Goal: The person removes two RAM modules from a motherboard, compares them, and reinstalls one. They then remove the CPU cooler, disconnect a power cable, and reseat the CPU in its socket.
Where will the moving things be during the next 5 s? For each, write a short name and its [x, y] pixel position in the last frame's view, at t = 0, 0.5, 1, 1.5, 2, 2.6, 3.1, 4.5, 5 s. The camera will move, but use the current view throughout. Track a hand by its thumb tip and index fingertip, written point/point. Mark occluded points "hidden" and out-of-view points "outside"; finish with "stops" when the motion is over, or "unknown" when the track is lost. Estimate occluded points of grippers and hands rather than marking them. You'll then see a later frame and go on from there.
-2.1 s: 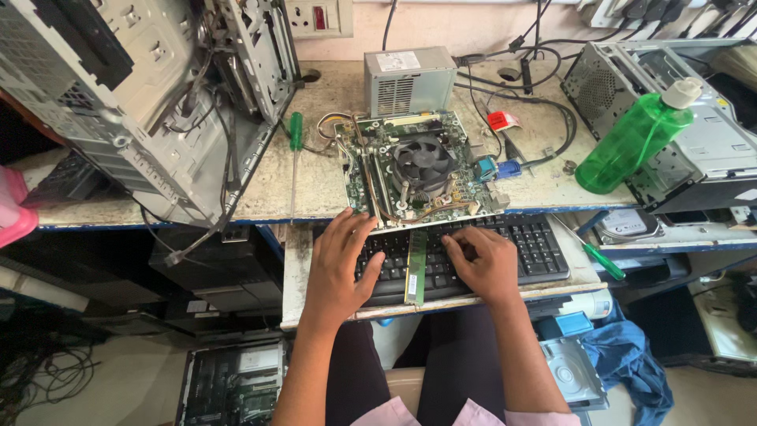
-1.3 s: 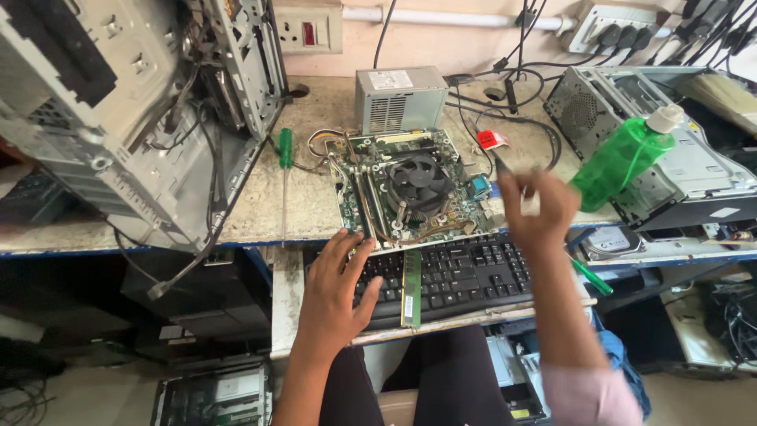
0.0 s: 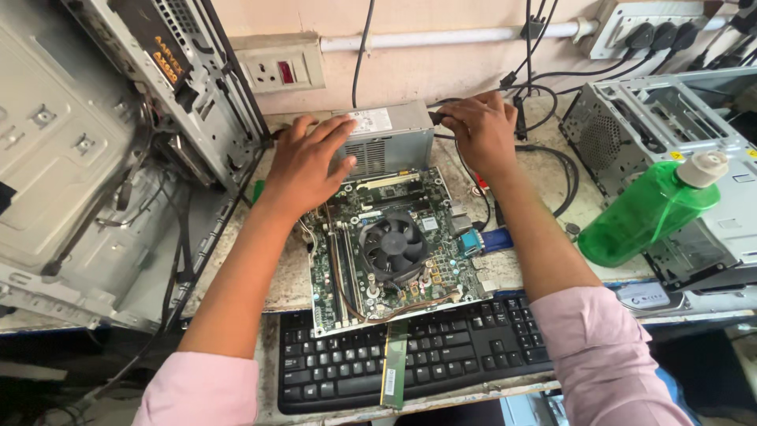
green RAM module: [351, 271] [351, 271] [351, 271] [351, 271] [351, 271] [351, 271] [351, 271] [350, 276] [380, 351]
black power cable with plug: [439, 117] [448, 165] stops
left hand: [351, 159]/[351, 122] [340, 172]/[327, 131] [353, 361]/[352, 337] [352, 367]/[360, 342] [350, 363]/[360, 333] [349, 361]/[359, 332] [344, 365]/[360, 338] [343, 367]/[332, 348] [341, 396]/[337, 366]
right hand: [446, 123]/[443, 114] [461, 133]/[460, 120] [367, 206]/[368, 197] [354, 219]/[368, 211] [352, 219]/[363, 209] [355, 222]/[369, 211] [352, 226]/[372, 211] [343, 231]/[357, 224] [419, 320]/[419, 323]

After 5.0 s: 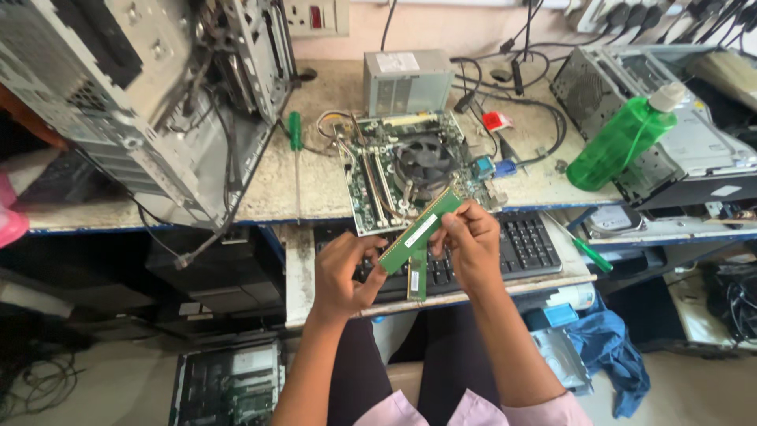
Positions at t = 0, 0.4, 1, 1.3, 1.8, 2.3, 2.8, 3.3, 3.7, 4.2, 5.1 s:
green RAM module: [419, 233] [422, 243] [392, 254] [394, 254] [396, 254] [396, 254] [396, 254] [406, 250] [426, 265] [448, 254] [480, 258]
left hand: [390, 262]/[382, 244] [383, 269]/[385, 265] [390, 263]/[389, 276] [383, 262]/[391, 278] [384, 261]/[393, 281] [383, 261]/[393, 277] [383, 261]/[392, 276] [396, 262]/[400, 250] [407, 271]/[426, 256] [405, 262]/[407, 253] [428, 315]/[426, 281]
right hand: [448, 215]/[447, 219] [445, 231]/[442, 236] [415, 261]/[408, 260] [438, 246]/[429, 237] [444, 246]/[433, 239] [443, 244]/[432, 238] [442, 245]/[431, 238] [437, 246]/[431, 223] [432, 250]/[428, 218] [455, 237]/[451, 210] [484, 238]/[482, 211]

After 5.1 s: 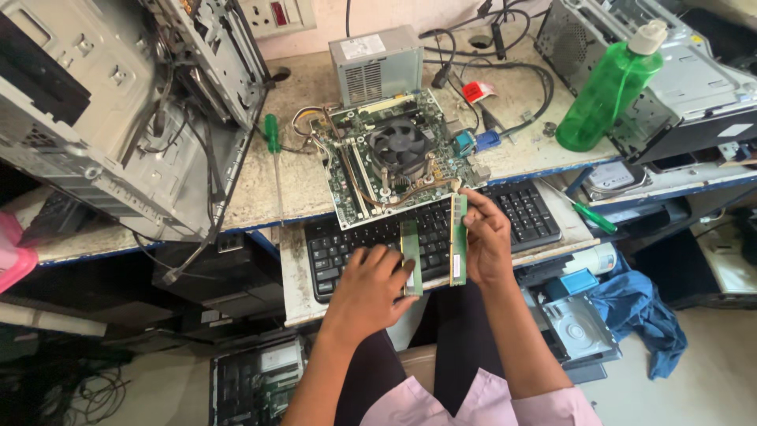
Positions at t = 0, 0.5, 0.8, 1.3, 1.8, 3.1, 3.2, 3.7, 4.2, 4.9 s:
green RAM module: [410, 257] [371, 257] [370, 251] [354, 216] [348, 207] [365, 215] stops
green RAM module: [458, 239] [452, 240] [444, 232] [440, 205] [392, 214] stops
left hand: [414, 301]/[409, 267] [333, 244]/[346, 262] [336, 246]/[351, 263] [330, 236]/[347, 252] [325, 237]/[345, 252] [329, 243]/[347, 261] [329, 242]/[347, 260] stops
right hand: [466, 217]/[463, 190] [461, 220]/[458, 192] [463, 220]/[462, 194] [504, 221]/[486, 202] [429, 262]/[429, 216] [424, 244]/[430, 237] stops

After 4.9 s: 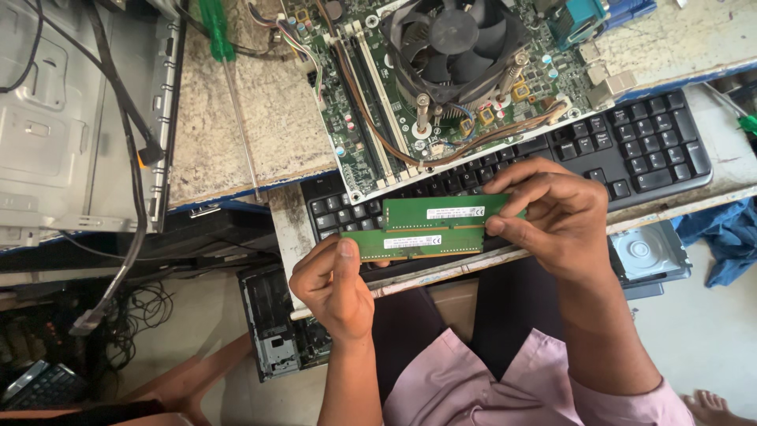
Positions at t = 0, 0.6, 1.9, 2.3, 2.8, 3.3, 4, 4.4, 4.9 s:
green RAM module: [412, 243] [411, 244] [419, 254] [425, 259] [450, 113] [397, 92] [383, 100] [371, 116] [370, 115]
green RAM module: [453, 212] [453, 212] [747, 11] stops
left hand: [348, 243]/[376, 253] [346, 246]/[376, 258] [361, 243]/[384, 254] [388, 212]/[383, 209] [403, 213]/[401, 143] [398, 215]/[397, 184] [409, 203]/[390, 193] [409, 213]/[386, 193] [402, 210]/[377, 186]
right hand: [493, 220]/[504, 214] [493, 220]/[505, 213] [673, 94]/[674, 89] [437, 253]/[424, 222] [469, 100]/outside [398, 76]/outside [383, 96]/outside [368, 51]/[350, 22] [364, 34]/[354, 27]

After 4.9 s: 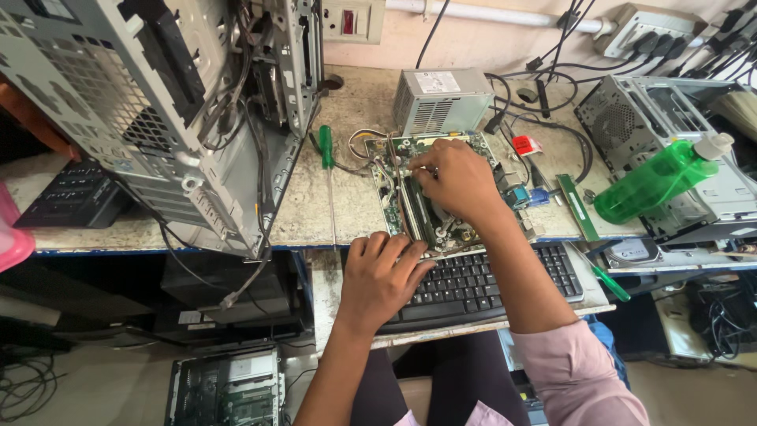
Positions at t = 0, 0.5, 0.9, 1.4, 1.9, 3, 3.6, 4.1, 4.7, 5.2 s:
left hand: [430, 264]/[421, 246] [431, 265]/[420, 245] [430, 265]/[421, 245] [431, 266]/[422, 246] [431, 263]/[423, 245] [432, 261]/[423, 239] [437, 267]/[429, 238] [394, 257]/[424, 188] [391, 233]/[422, 178] [385, 244]/[416, 184]
right hand: [421, 174]/[414, 170] [418, 179]/[415, 171] [419, 175]/[416, 167] [416, 181]/[413, 172] [441, 239]/[417, 187] [441, 239]/[428, 200] [442, 238]/[431, 200] [433, 261]/[435, 225] [438, 253]/[429, 224] [434, 243]/[429, 220]

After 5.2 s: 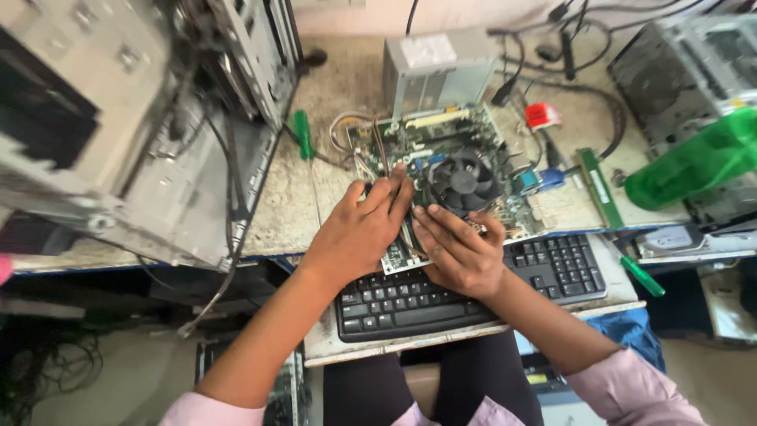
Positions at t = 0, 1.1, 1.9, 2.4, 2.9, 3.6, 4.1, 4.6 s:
black power cable with plug: [504, 92] [515, 65] [506, 34] [510, 34] [503, 48] [521, 37] stops
long green-handled screwdriver: [310, 173] [310, 173] [310, 173] [310, 173] [311, 173] [313, 174] [331, 159] [322, 150]
left hand: [374, 248]/[404, 179] [400, 102]/[373, 42] [405, 80]/[382, 25] [398, 85]/[382, 32] [339, 47]/[348, 34] [329, 191]/[311, 197] [340, 191]/[341, 198] [346, 172]/[352, 179]
right hand: [427, 249]/[419, 224] [522, 75]/[518, 59] [517, 45]/[518, 21] [513, 46]/[515, 13] [516, 43]/[523, 30] [652, 166]/[655, 172] [604, 149]/[598, 154] [593, 143]/[589, 144]

